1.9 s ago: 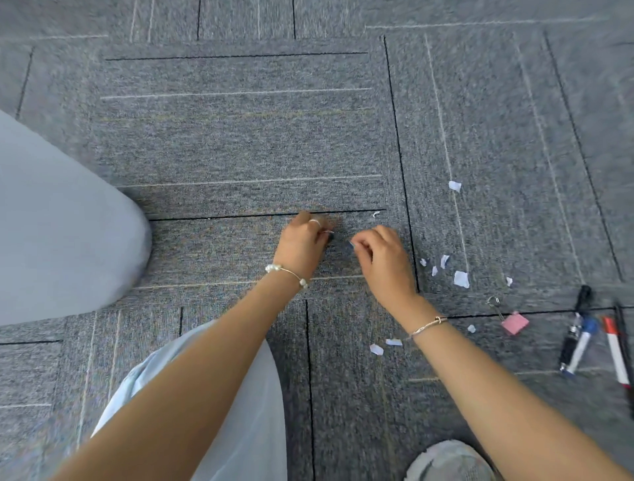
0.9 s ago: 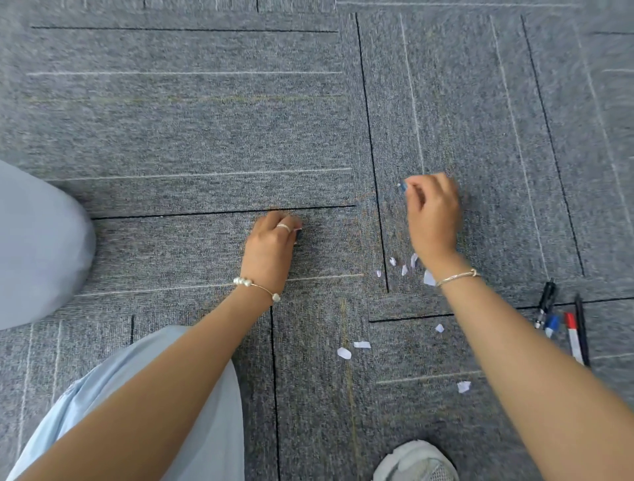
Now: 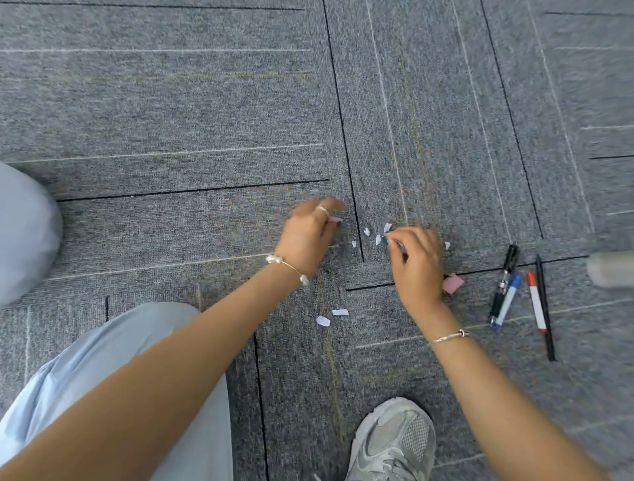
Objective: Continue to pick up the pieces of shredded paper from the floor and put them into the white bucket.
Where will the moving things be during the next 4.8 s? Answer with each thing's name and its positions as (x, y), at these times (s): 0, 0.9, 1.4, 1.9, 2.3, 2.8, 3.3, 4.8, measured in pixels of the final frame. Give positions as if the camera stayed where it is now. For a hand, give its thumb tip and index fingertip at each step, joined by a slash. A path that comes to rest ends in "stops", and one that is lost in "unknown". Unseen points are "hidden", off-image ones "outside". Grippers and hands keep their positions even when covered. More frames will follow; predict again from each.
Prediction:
small bunch of paper scraps: (336, 219) (361, 235) (339, 220) (329, 240) (318, 259) (345, 298) hidden hidden
large white paper scrap: (398, 252) (398, 252) (398, 252) (398, 252) (398, 252) (395, 260) (399, 263) (336, 251)
left hand: (332, 217)/(338, 206) (363, 234)/(370, 227) (340, 220)/(342, 212) (330, 241)/(332, 235) (324, 260)/(327, 252) (347, 298)/(353, 287) (339, 311)/(343, 305) (291, 239)/(293, 235)
right hand: (390, 242)/(391, 235) (380, 241)/(382, 225) (401, 228)/(401, 218) (373, 236)/(375, 231) (410, 261)/(413, 250) (389, 262)/(398, 243) (393, 259)/(394, 253) (327, 253)/(331, 245)

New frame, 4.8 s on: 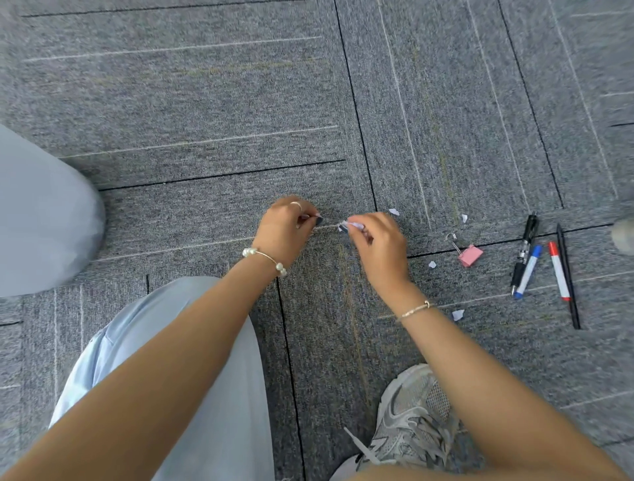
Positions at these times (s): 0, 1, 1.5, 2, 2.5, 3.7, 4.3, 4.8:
large white paper scrap: (356, 226) (323, 165) outside hidden hidden hidden hidden hidden
left hand: (313, 216)/(314, 212) (277, 158)/(274, 153) outside outside outside outside (381, 91)/(384, 89) (400, 215)/(396, 208)
right hand: (346, 228)/(351, 221) (314, 165)/(311, 156) outside outside outside outside (422, 129)/(417, 127) (429, 232)/(433, 223)

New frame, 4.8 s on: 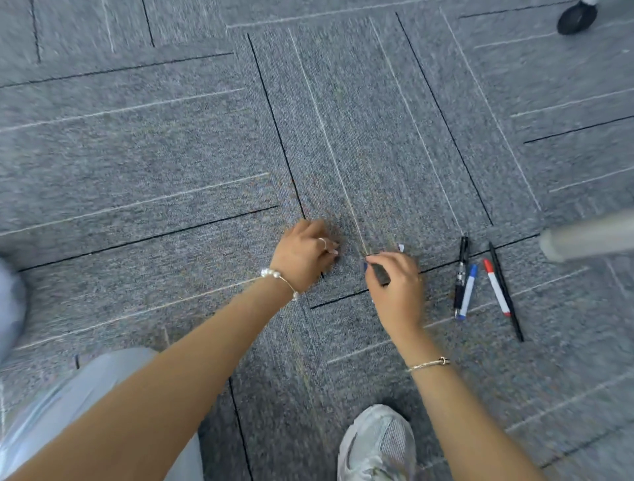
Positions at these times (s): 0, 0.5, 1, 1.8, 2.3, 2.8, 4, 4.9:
left hand: (337, 256)/(334, 248) (338, 257)/(336, 252) (372, 290)/(373, 285) (388, 308)/(389, 300) (352, 281)/(352, 274) (335, 307)/(336, 300) (118, 217)/(128, 211) outside
right hand: (367, 268)/(370, 258) (398, 247)/(401, 246) (417, 277)/(419, 272) (401, 350)/(405, 329) (409, 342)/(412, 331) (407, 342)/(407, 327) (170, 204)/(162, 194) outside

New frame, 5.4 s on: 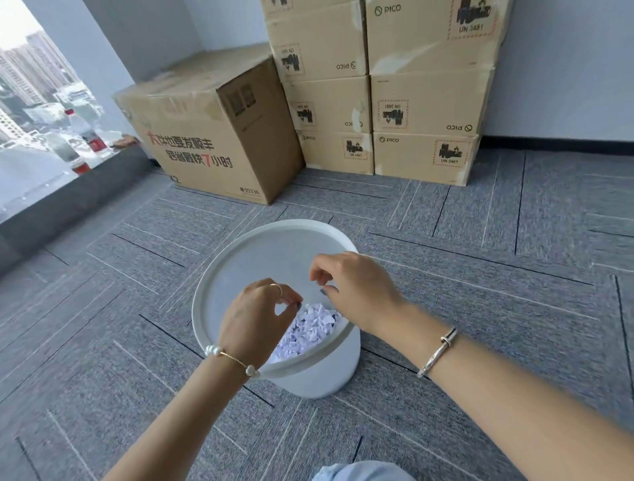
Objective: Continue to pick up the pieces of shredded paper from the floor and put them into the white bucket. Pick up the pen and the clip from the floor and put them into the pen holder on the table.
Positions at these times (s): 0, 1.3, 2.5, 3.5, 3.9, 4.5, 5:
left hand: (297, 300)/(304, 296) outside outside outside outside outside unknown
right hand: (325, 281)/(312, 276) outside outside outside outside unknown

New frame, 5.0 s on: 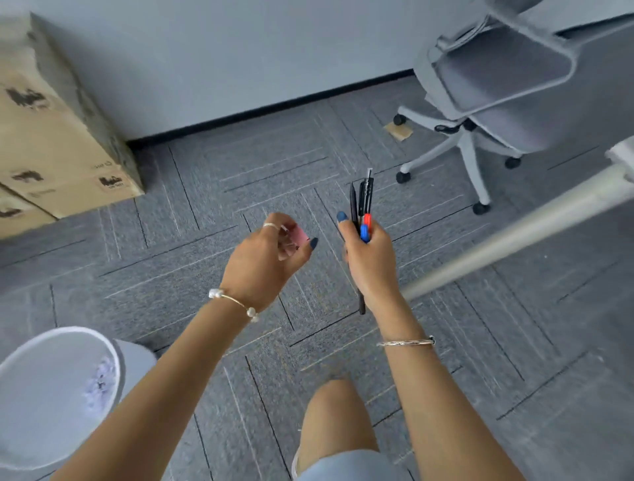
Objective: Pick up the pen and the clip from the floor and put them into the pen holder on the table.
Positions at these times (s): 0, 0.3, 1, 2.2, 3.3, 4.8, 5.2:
pink binder clip: (296, 237) (447, 82) hidden hidden hidden hidden hidden
bunch of pens: (364, 226) (614, 92) hidden hidden hidden hidden hidden
left hand: (318, 241)/(298, 228) (462, 120)/(416, 102) unknown
right hand: (340, 219)/(353, 242) (493, 116)/(516, 155) unknown

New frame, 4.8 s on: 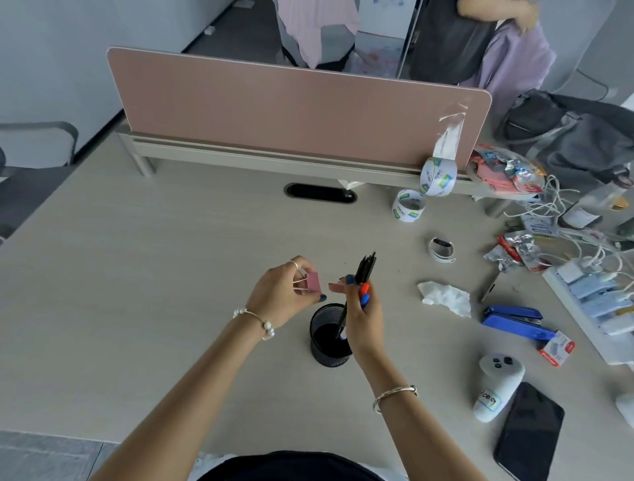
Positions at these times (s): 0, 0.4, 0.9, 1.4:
pink binder clip: (311, 282) (314, 288) (326, 317) hidden
bunch of pens: (361, 292) (334, 328) (338, 333) (338, 333)
left hand: (325, 299)/(315, 278) (320, 302)/(318, 284) (332, 334)/(333, 313) (335, 324)/(341, 309)
right hand: (349, 281)/(342, 282) (338, 313)/(351, 297) (376, 345)/(375, 339) (369, 348)/(368, 339)

